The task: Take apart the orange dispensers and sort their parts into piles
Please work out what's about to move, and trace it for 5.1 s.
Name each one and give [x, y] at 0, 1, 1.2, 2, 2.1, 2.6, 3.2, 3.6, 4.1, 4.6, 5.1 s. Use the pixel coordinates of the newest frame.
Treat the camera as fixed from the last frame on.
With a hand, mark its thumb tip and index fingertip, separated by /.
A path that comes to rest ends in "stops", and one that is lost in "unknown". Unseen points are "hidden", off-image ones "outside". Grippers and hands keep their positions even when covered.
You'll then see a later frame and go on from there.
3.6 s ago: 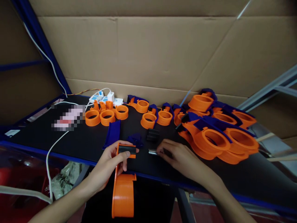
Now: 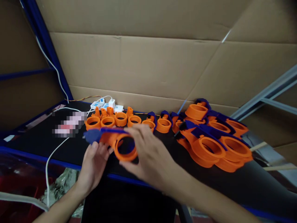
orange dispenser body: [122, 145] [95, 166] [96, 165] [98, 160] [98, 159] [96, 159] [98, 161] [104, 164] [115, 173] [124, 185] [113, 188]
long blue plastic cover: [115, 130] [126, 137] [116, 136] [109, 133] [109, 132] [116, 133] [115, 136] [116, 138] stops
small blue plastic cap: [93, 136] [64, 142] [68, 139] [78, 133] [79, 133] [73, 133] [78, 135] [89, 135] [111, 140] [114, 138] [133, 136]
serrated metal blade: hidden hidden hidden hidden hidden hidden hidden hidden hidden [111, 133] [104, 139]
left hand: [99, 138]/[108, 131] [65, 142]/[94, 136] [70, 139]/[95, 135] [81, 133]/[96, 132] [81, 134]/[97, 134] [78, 134]/[94, 131] [81, 135]/[96, 132] [92, 135]/[103, 137] [103, 136]/[112, 131] [110, 138]/[114, 142] [110, 141]/[111, 144]
right hand: [122, 154]/[124, 129] [128, 122]/[125, 115] [119, 123]/[116, 116] [112, 127]/[114, 124] [112, 126]/[113, 123] [117, 118]/[115, 120] [117, 120]/[118, 122] [116, 130]/[115, 129] [111, 146]/[104, 134] [121, 143]/[112, 133] [133, 136]/[132, 134]

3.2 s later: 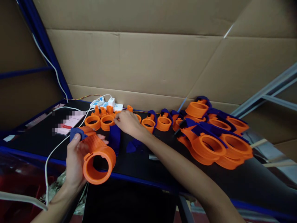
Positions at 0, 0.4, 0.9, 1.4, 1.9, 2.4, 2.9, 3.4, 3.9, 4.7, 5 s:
orange dispenser body: [97, 160] [103, 163] [115, 172] [123, 184] [113, 187] [119, 192] [120, 194] [129, 201] [125, 193] stops
small blue plastic cap: [77, 134] [88, 134] [110, 138] [114, 136] [133, 135] [134, 139] [135, 144] stops
black roller: hidden hidden hidden hidden [108, 141] [123, 157] [124, 155] [135, 162] [169, 150] [165, 151] [163, 151]
serrated metal blade: hidden hidden hidden [111, 132] [105, 138] [123, 152] [153, 157] [155, 158] stops
left hand: [81, 134]/[96, 131] [92, 134]/[103, 135] [103, 135]/[112, 130] [111, 137]/[114, 140] [110, 140]/[111, 142] [132, 159]/[130, 152] [130, 157]/[128, 151] [142, 165]/[138, 158] [133, 154]/[132, 151] stops
right hand: [117, 119]/[118, 121] [116, 129]/[115, 128] [111, 145]/[104, 133] [121, 141]/[112, 131] [133, 134]/[133, 133] [134, 148]/[129, 147] [160, 158]/[158, 159] [147, 170]/[142, 158] [175, 151]/[172, 147] [170, 154]/[166, 148] [169, 152]/[166, 145]

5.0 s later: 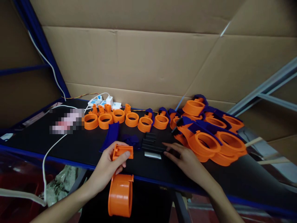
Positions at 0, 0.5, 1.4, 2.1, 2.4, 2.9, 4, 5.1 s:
orange dispenser body: [121, 188] [121, 179] [122, 106] stops
orange dispenser body: [145, 124] [145, 124] [145, 124] [143, 112] [121, 153] [121, 189] [127, 189] [120, 180]
long blue plastic cover: hidden hidden hidden [152, 99] [126, 131] [129, 155] [133, 151] [128, 149]
small blue plastic cap: [149, 111] [149, 111] hidden [145, 92] [111, 124] [119, 156] [123, 151] [118, 147]
left hand: [129, 151]/[129, 148] [114, 140]/[116, 134] [107, 142]/[111, 138] [111, 144]/[116, 136] [101, 139]/[108, 127] [117, 156]/[118, 144] [120, 152]/[123, 143] [119, 150]/[120, 139]
right hand: [166, 149]/[162, 143] [129, 214]/[123, 162] [132, 108]/[135, 102] [146, 122]/[137, 109] [132, 164]/[112, 157] [129, 166]/[124, 151] [134, 159]/[127, 147] [130, 155]/[123, 146]

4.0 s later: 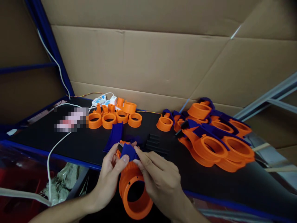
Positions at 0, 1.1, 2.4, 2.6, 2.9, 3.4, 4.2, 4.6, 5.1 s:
orange dispenser body: [135, 191] [129, 182] [127, 184] [110, 174] [95, 166] [100, 160] [120, 177] [111, 173] [114, 183]
long blue plastic cover: [138, 152] [133, 150] [136, 153] [137, 144] [118, 132] stops
small blue plastic cap: [129, 152] [125, 148] [124, 146] [97, 140] [74, 132] [87, 129] [117, 139] [137, 127] [131, 140]
black roller: hidden hidden hidden hidden hidden hidden [108, 136] [102, 137] [116, 146]
serrated metal blade: hidden hidden hidden hidden hidden hidden [106, 132] [101, 134] [116, 141]
left hand: [126, 153]/[127, 144] [124, 150]/[126, 140] [123, 147]/[126, 138] [97, 140]/[106, 131] [74, 134]/[91, 126] [77, 128]/[98, 126] [110, 136]/[110, 143] [103, 135]/[107, 135] [118, 146]/[119, 140]
right hand: [140, 161]/[133, 148] [136, 157]/[129, 147] [143, 151]/[137, 142] [140, 133]/[137, 135] [123, 118]/[121, 115] [119, 117]/[120, 115] [123, 145]/[116, 135] [142, 127]/[137, 122] [138, 138]/[130, 135]

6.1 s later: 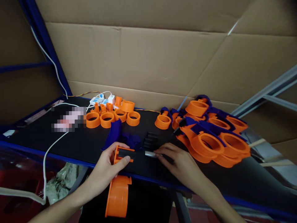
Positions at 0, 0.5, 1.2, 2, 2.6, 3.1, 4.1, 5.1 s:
orange dispenser body: [118, 190] [129, 199] [129, 199] [150, 133] [146, 119] stops
orange dispenser body: [163, 121] [163, 121] [163, 121] [163, 121] [162, 119] [161, 118] [128, 194] [106, 185]
long blue plastic cover: hidden hidden hidden hidden hidden hidden [133, 159] [127, 130]
small blue plastic cap: [164, 110] [164, 110] [164, 110] [164, 110] [164, 110] [165, 109] [119, 155] [79, 154]
black roller: [125, 154] [156, 151] [162, 144] [162, 144] [162, 144] [162, 144] hidden hidden
left hand: [131, 155]/[129, 149] [141, 165]/[138, 158] [140, 163]/[139, 157] [114, 145]/[119, 132] [130, 157]/[145, 164] [132, 158]/[146, 169] [115, 156]/[122, 140] [82, 150]/[94, 136]
right hand: [158, 154]/[153, 153] [164, 157]/[160, 149] [169, 143]/[164, 141] [149, 136]/[150, 124] [149, 114]/[151, 111] [161, 122]/[161, 119] [132, 164]/[128, 151] [126, 114]/[122, 109]

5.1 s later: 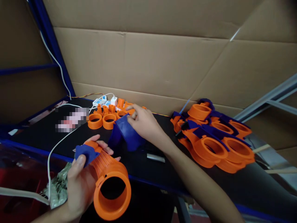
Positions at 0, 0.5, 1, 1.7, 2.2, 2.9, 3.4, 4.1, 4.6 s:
orange dispenser body: [110, 186] [113, 196] [124, 189] [124, 193] [126, 195] [128, 199] [133, 201] [131, 200] [140, 195]
long blue plastic cover: [130, 133] [99, 134] [97, 138] stops
small blue plastic cap: [85, 154] [97, 161] [114, 148] [156, 123] [134, 137] stops
black roller: hidden hidden hidden [117, 149] [125, 155] [132, 160] [141, 163] [163, 142] [164, 144]
serrated metal blade: hidden hidden [105, 143] [113, 145] [125, 150] [152, 157] [153, 157] [156, 158] [156, 158]
left hand: [87, 151]/[98, 137] [93, 155]/[106, 139] [104, 145]/[117, 142] [117, 145]/[116, 151] [131, 154]/[130, 150] [138, 160]/[135, 155] [143, 164]/[140, 159] [141, 160]/[141, 159] [126, 146]/[128, 146]
right hand: [129, 117]/[125, 111] [102, 124]/[102, 125] [116, 127]/[112, 123] [155, 129]/[150, 122] [144, 141]/[134, 134] [160, 157]/[157, 158] [151, 165]/[143, 155] [172, 141]/[165, 138] [142, 197]/[136, 171]

